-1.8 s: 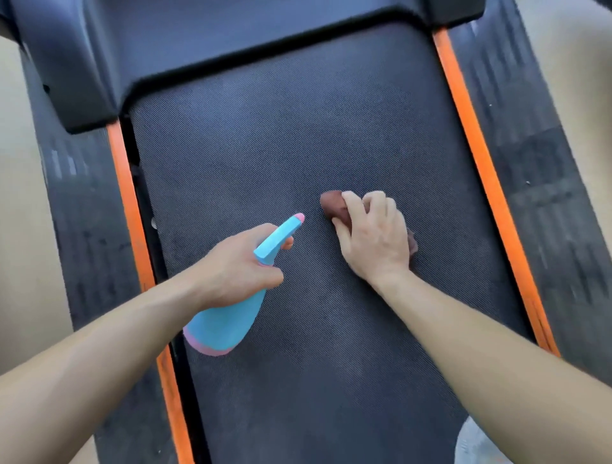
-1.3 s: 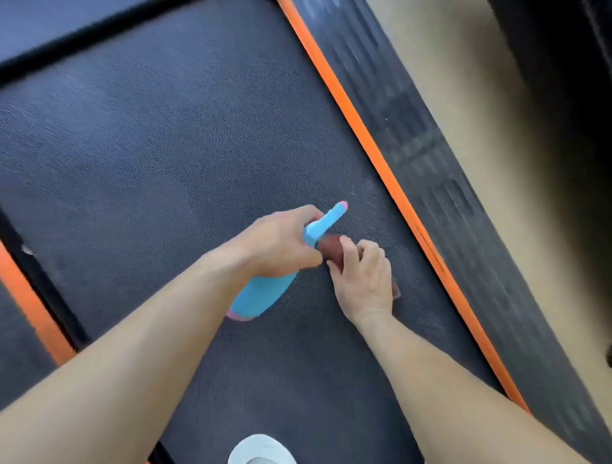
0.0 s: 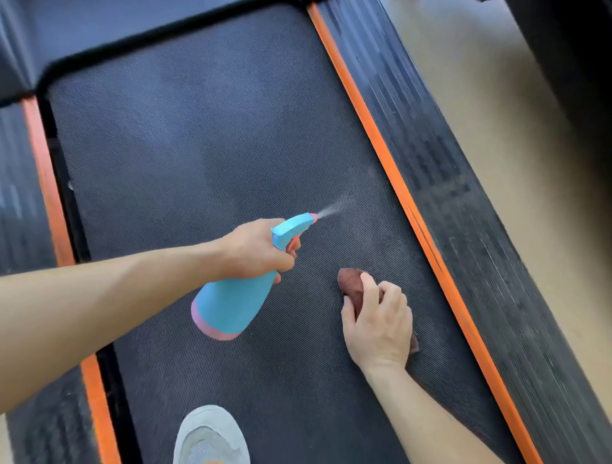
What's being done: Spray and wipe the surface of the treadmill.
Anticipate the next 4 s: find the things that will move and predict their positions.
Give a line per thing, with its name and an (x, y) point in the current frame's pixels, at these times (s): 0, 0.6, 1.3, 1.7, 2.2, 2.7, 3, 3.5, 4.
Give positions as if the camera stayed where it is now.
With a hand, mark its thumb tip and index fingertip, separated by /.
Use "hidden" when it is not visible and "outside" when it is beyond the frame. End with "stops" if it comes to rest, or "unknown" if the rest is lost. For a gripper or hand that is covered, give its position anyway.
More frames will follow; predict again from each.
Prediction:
blue and pink spray bottle: (241, 290) (216, 286) (208, 279) (201, 289) (211, 282) (193, 274) (163, 276) (150, 316) (107, 369)
brown cleaning cloth: (353, 284) (323, 190) (357, 244) (345, 147) (346, 178) (320, 169) (305, 140) (268, 192) (232, 187)
left hand: (290, 266)/(292, 257) (256, 251)/(274, 224) (251, 249)/(270, 223) (246, 258)/(264, 235) (255, 253)/(275, 228) (233, 243)/(249, 221) (196, 242)/(219, 221) (184, 281)/(203, 251) (141, 325)/(168, 294)
right hand: (350, 298)/(371, 279) (326, 202)/(340, 183) (360, 264)/(376, 241) (345, 161)/(361, 155) (343, 190)/(360, 176) (322, 178)/(333, 157) (307, 153)/(319, 134) (273, 204)/(284, 183) (233, 198)/(243, 178)

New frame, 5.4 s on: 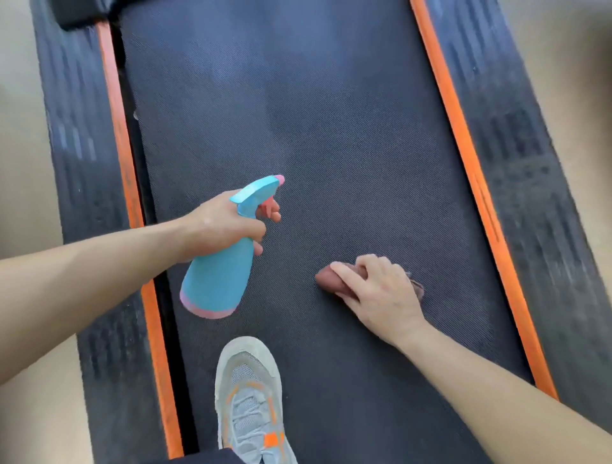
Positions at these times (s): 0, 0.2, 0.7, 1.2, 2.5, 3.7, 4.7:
blue and pink spray bottle: (226, 264) (243, 254) (263, 233) (261, 237) (200, 183) (157, 233) (115, 233)
brown cleaning cloth: (332, 280) (365, 202) (387, 202) (408, 232) (278, 115) (264, 113) (139, 106)
left hand: (260, 238)/(277, 215) (282, 229)/(298, 202) (303, 211)/(317, 195) (301, 214)/(318, 194) (222, 147)/(234, 123) (159, 189)/(164, 175) (109, 192)/(113, 164)
right hand: (339, 286)/(339, 260) (368, 213)/(377, 190) (391, 212)/(402, 192) (409, 245)/(426, 222) (273, 125)/(290, 111) (264, 122)/(275, 101) (144, 113)/(140, 95)

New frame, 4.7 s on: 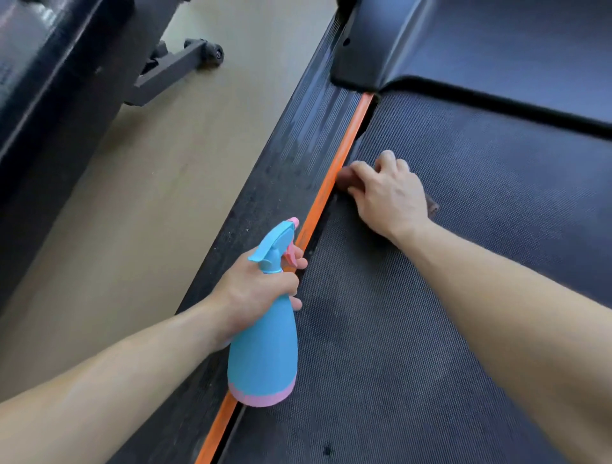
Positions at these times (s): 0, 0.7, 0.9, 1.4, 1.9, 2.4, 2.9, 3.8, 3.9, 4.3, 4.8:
blue and pink spray bottle: (269, 335) (267, 325) (269, 328) (274, 329) (302, 334) (321, 329) (305, 339) (253, 338) (253, 339) (260, 335) (255, 342)
brown cleaning cloth: (350, 179) (338, 216) (354, 182) (354, 179) (415, 207) (443, 240) (387, 283) (356, 242) (351, 263) (336, 223) (334, 250)
left hand: (295, 289)/(310, 249) (295, 277)/(308, 240) (296, 282)/(312, 250) (301, 284)/(318, 248) (331, 289)/(346, 253) (356, 286)/(373, 243) (342, 294)/(353, 253) (282, 288)/(296, 252) (282, 287)/(298, 250) (290, 286)/(302, 254) (284, 288)/(297, 259)
right hand: (350, 189)/(358, 171) (345, 231)/(354, 211) (358, 193)/(367, 175) (361, 187)/(370, 169) (416, 216)/(428, 193) (446, 250)/(460, 228) (393, 293)/(399, 269) (356, 250)/(368, 230) (353, 274)/(360, 249) (339, 235)/(356, 221) (342, 257)/(349, 236)

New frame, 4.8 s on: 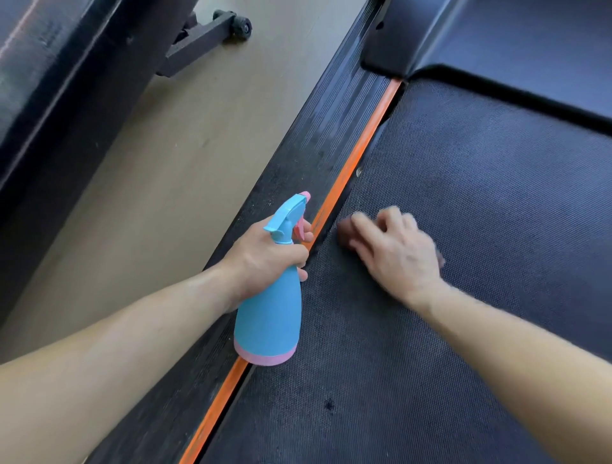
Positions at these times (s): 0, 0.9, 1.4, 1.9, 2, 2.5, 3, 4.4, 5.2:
blue and pink spray bottle: (273, 303) (231, 357) (236, 364) (228, 374) (229, 372) (234, 386) (265, 403) outside outside
brown cleaning cloth: (348, 231) (339, 228) (331, 324) (323, 277) (317, 306) (314, 338) (428, 331) (444, 427) (346, 358)
left hand: (302, 259)/(315, 234) (262, 308)/(275, 278) (272, 313)/(288, 282) (265, 325)/(276, 295) (269, 323)/(279, 294) (272, 338)/(288, 301) (314, 365)/(328, 313) outside/(366, 451) (305, 443)/(329, 389)
right hand: (355, 238)/(363, 219) (348, 239)/(351, 215) (328, 345)/(328, 310) (321, 293)/(331, 269) (316, 323)/(319, 295) (315, 355)/(316, 326) (414, 349)/(442, 328) (428, 446)/(465, 429) (346, 382)/(357, 348)

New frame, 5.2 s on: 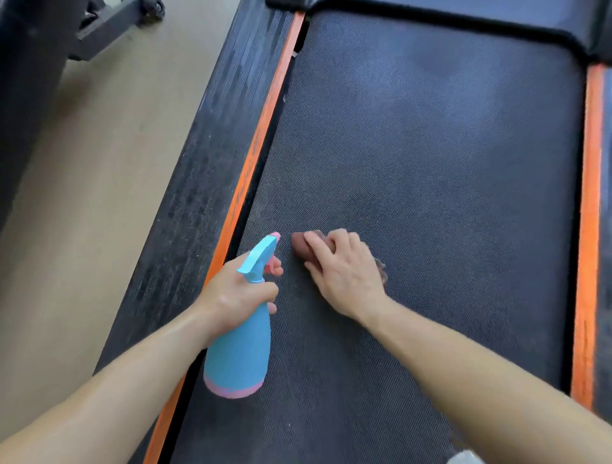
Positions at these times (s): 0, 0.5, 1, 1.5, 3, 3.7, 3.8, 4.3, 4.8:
blue and pink spray bottle: (245, 338) (231, 345) (220, 352) (194, 354) (169, 371) (171, 381) (166, 381) (175, 378) (182, 380)
brown cleaning cloth: (305, 246) (311, 265) (321, 193) (295, 167) (249, 237) (255, 202) (255, 210) (244, 234) (261, 205)
left hand: (276, 294)/(288, 254) (256, 296)/(272, 245) (245, 304)/(262, 260) (217, 304)/(234, 268) (195, 317)/(203, 291) (198, 326)/(209, 300) (192, 329)/(207, 301) (198, 325)/(211, 294) (206, 328)/(216, 295)
right hand: (309, 264)/(312, 236) (314, 279)/(323, 252) (318, 205)/(334, 189) (293, 174)/(307, 161) (257, 244)/(262, 224) (258, 213)/(267, 196) (258, 222)/(269, 205) (250, 247)/(259, 227) (262, 215)/(275, 199)

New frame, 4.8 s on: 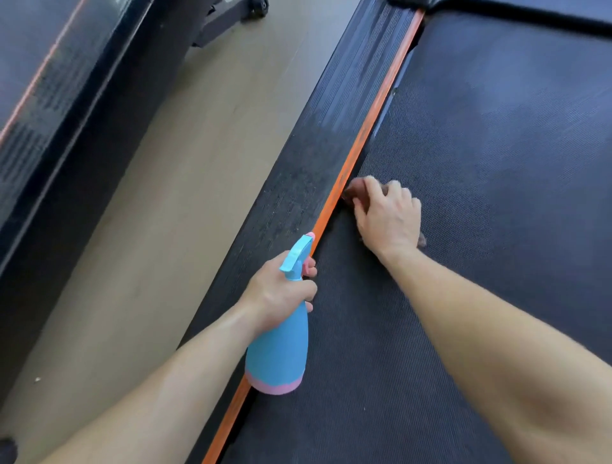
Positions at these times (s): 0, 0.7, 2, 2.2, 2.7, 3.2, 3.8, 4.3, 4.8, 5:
blue and pink spray bottle: (283, 337) (252, 332) outside outside outside outside outside outside (249, 448) (280, 436)
brown cleaning cloth: (358, 190) (344, 236) (408, 381) (395, 321) (314, 338) (318, 339) (308, 369) (305, 363) (360, 250) (371, 305)
left hand: (311, 293)/(318, 265) (282, 290)/(303, 236) (315, 434)/(321, 383) (299, 427)/(305, 379) (270, 453)/(287, 390) outside/(274, 393) outside/(273, 426) outside/(273, 417) (279, 405)/(288, 353) (316, 395)/(324, 344)
right hand: (359, 200)/(372, 187) (347, 247)/(361, 230) (411, 398)/(428, 370) (394, 330)/(411, 305) (319, 352)/(330, 328) (325, 352)/(337, 329) (315, 382)/(323, 354) (313, 374)/(322, 346) (360, 262)/(376, 244) (376, 317)/(385, 292)

